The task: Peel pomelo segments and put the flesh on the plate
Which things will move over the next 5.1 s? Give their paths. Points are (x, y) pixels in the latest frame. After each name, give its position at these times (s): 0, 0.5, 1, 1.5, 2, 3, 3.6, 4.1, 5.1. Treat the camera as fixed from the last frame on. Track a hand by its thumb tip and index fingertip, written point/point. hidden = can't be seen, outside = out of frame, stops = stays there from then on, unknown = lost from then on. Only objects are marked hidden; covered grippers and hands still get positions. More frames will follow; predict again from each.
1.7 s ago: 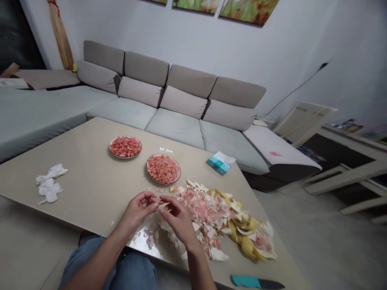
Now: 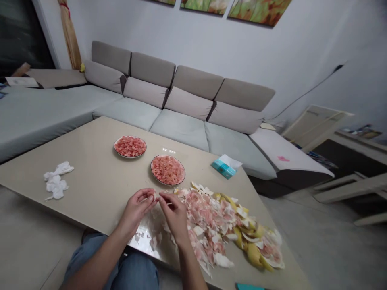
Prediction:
pink pomelo segment: (156, 196) (162, 204) (162, 209) (164, 209) (163, 213) (159, 211) (165, 218) (167, 215) (169, 220)
left hand: (155, 197)/(153, 191) (161, 205)/(162, 201) (162, 209)/(164, 206) (164, 209)/(163, 203) (162, 210)/(162, 204) (166, 214)/(164, 208) (168, 220)/(167, 214) (167, 216)/(166, 211) (171, 217)/(170, 220)
right hand: (162, 197)/(159, 193) (165, 207)/(161, 205) (165, 210)/(162, 215) (167, 209)/(165, 213) (167, 212)/(166, 217) (182, 224)/(178, 228) (170, 222)/(170, 216) (175, 218)/(171, 213) (173, 220)/(170, 216)

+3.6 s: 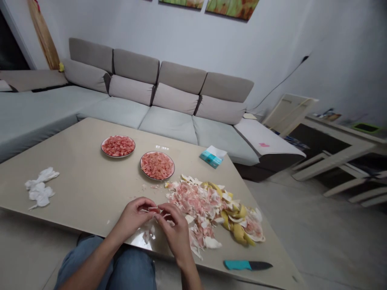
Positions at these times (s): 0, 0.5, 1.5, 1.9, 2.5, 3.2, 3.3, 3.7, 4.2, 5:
left hand: (157, 212)/(156, 207) (155, 209)/(154, 205) (158, 210)/(159, 212) (157, 212)/(158, 215) (155, 213)/(154, 218) (156, 212)/(159, 210) (157, 211)/(159, 207) (155, 212)/(158, 214) (157, 215)/(152, 218) (156, 210)/(157, 209)

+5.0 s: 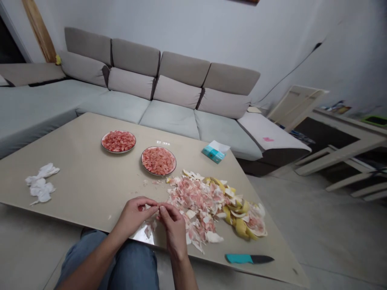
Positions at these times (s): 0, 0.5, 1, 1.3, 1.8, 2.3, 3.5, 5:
pink pomelo segment: (158, 208) (155, 210) (153, 210) (153, 210) (154, 213) (156, 209) (149, 204) (156, 202)
left hand: (157, 206)/(159, 205) (155, 208)/(157, 209) (152, 209)/(156, 210) (153, 210)/(157, 212) (153, 212)/(155, 216) (155, 207)/(157, 209) (151, 205)/(156, 206) (156, 201)/(158, 194)
right hand: (162, 207)/(159, 205) (159, 208)/(156, 207) (159, 212)/(156, 210) (158, 211)/(157, 204) (162, 212)/(159, 214) (164, 212)/(160, 207) (168, 153)/(166, 157) (156, 207)/(154, 204)

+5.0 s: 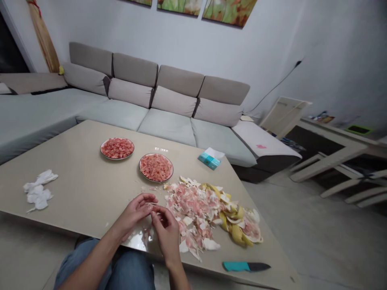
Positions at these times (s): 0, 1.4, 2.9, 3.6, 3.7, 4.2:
left hand: (154, 206)/(155, 199) (155, 213)/(156, 211) (149, 204)/(150, 201) (157, 213)/(156, 209) stops
right hand: (154, 212)/(152, 209) (159, 215)/(154, 215) (166, 215)/(168, 231) (173, 219)/(171, 228) (175, 219)/(172, 224) (176, 219)/(175, 223)

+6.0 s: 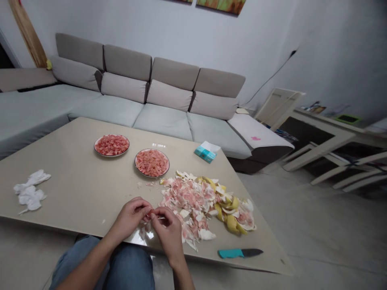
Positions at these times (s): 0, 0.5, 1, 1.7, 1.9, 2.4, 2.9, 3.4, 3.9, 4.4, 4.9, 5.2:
left hand: (152, 207)/(154, 213) (151, 210)/(155, 215) (152, 206)/(153, 210) (152, 204)/(152, 209) (153, 206)/(152, 208) (153, 204)/(153, 209) (152, 204)/(153, 208) (156, 208)/(155, 209) (155, 213)/(158, 213) (153, 215)/(155, 219) (155, 215)/(154, 216) (156, 216)/(151, 223)
right hand: (154, 215)/(152, 215) (154, 218)/(151, 216) (155, 216)/(152, 213) (155, 213)/(154, 210) (153, 213)/(154, 210) (159, 210)/(158, 209) (166, 208)/(164, 207) (167, 209)/(163, 208) (159, 211)/(159, 208) (157, 214)/(156, 210) (158, 215)/(154, 215) (163, 213)/(161, 212)

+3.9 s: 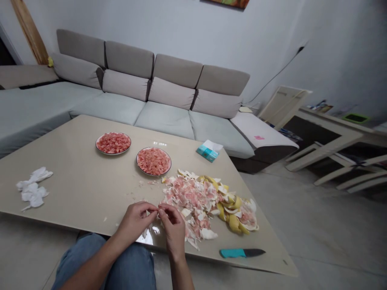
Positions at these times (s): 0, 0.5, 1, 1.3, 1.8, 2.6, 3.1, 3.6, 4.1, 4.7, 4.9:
pink pomelo segment: (156, 210) (155, 213) (155, 214) (154, 215) (157, 212) (154, 214) (153, 214) (150, 209) (141, 199) (137, 202) (136, 201)
bit of pomelo flesh: hidden hidden hidden hidden hidden hidden hidden (158, 214) (166, 166) hidden hidden
left hand: (157, 212)/(160, 212) (155, 214)/(157, 218) (157, 214)/(156, 215) (158, 215)/(153, 222) (157, 212)/(157, 213) (156, 212)/(157, 215) (154, 213)/(155, 216) (151, 208)/(153, 210) (145, 197)/(146, 196) (136, 190)/(136, 190) (135, 189)/(137, 189)
right hand: (161, 210)/(161, 207) (159, 213)/(158, 209) (160, 214)/(156, 214) (166, 212)/(163, 211) (160, 215)/(158, 213) (162, 215)/(157, 209) (161, 216)/(156, 211) (163, 214)/(158, 210) (167, 167)/(164, 163) (172, 172)/(166, 169) (171, 174)/(164, 170)

